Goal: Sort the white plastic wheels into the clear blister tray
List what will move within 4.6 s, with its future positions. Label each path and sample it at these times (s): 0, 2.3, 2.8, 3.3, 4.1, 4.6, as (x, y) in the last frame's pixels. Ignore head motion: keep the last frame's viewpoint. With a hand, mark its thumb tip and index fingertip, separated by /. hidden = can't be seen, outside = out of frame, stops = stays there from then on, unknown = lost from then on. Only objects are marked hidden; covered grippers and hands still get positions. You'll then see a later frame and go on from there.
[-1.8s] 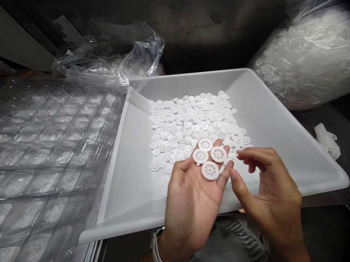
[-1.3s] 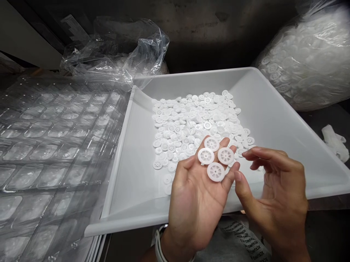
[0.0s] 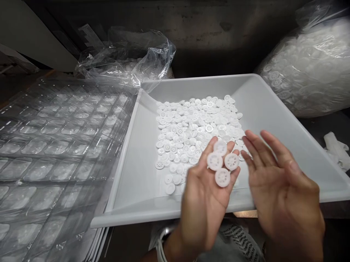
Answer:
bunch of four white plastic wheels: (223, 162) hidden outside outside outside hidden
left hand: (218, 160)/(223, 140) outside outside outside (137, 222)/(146, 227) (151, 200)/(153, 206)

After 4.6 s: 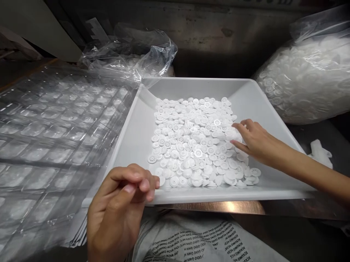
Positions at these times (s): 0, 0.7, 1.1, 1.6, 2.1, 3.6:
handful of white plastic wheels: (234, 135) (243, 171) (208, 164) (202, 159) (203, 161) (207, 158)
left hand: (139, 181)/(140, 184) (145, 176)/(141, 184) (204, 150)/(215, 151) (195, 144)/(201, 131) (199, 144)/(205, 139) (196, 143)/(206, 130)
right hand: (232, 142)/(232, 130) (235, 173)/(241, 178) (208, 169)/(205, 165) (209, 171)/(196, 149) (214, 155)/(204, 139) (220, 142)/(221, 140)

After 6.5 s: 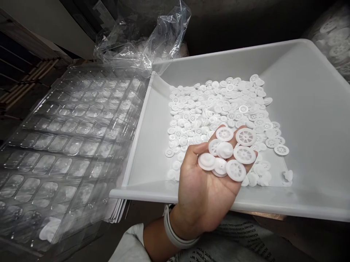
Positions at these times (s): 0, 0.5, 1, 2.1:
left hand: (213, 138)/(234, 122) (217, 143)/(229, 121) (218, 140)/(231, 122) (209, 138)/(222, 127)

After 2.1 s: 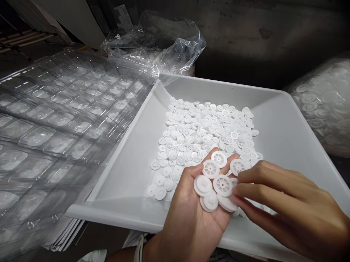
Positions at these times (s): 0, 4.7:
right hand: (241, 197)/(234, 199) (257, 209)/(246, 201)

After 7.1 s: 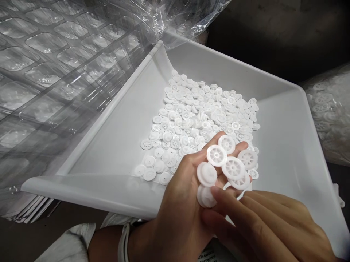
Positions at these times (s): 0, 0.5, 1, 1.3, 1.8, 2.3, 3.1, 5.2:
handful of white plastic wheels: (227, 166) (227, 163) (220, 160) (220, 158) (224, 163) (231, 170) (226, 164) (216, 161)
single white plastic wheel: (207, 195) (211, 210) (216, 181) (215, 178) (218, 185) (269, 211) hidden hidden
left hand: (216, 138)/(254, 146) (213, 145)/(237, 135) (204, 144)/(230, 135) (204, 144)/(224, 130) (208, 147)/(232, 137) (221, 151)/(243, 148) (217, 152)/(235, 145) (202, 146)/(215, 140)

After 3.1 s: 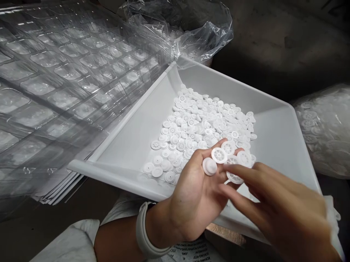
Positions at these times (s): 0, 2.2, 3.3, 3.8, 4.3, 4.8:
handful of white plastic wheels: (227, 159) (219, 156) (216, 154) (215, 150) (220, 155) (220, 155)
left hand: (220, 150)/(234, 145) (207, 145)/(218, 139) (203, 144)/(219, 133) (205, 144)/(214, 130) (206, 141)/(219, 132) (205, 141)/(222, 131)
right hand: (230, 182)/(230, 173) (236, 181)/(229, 180) (303, 146)/(289, 160) unknown

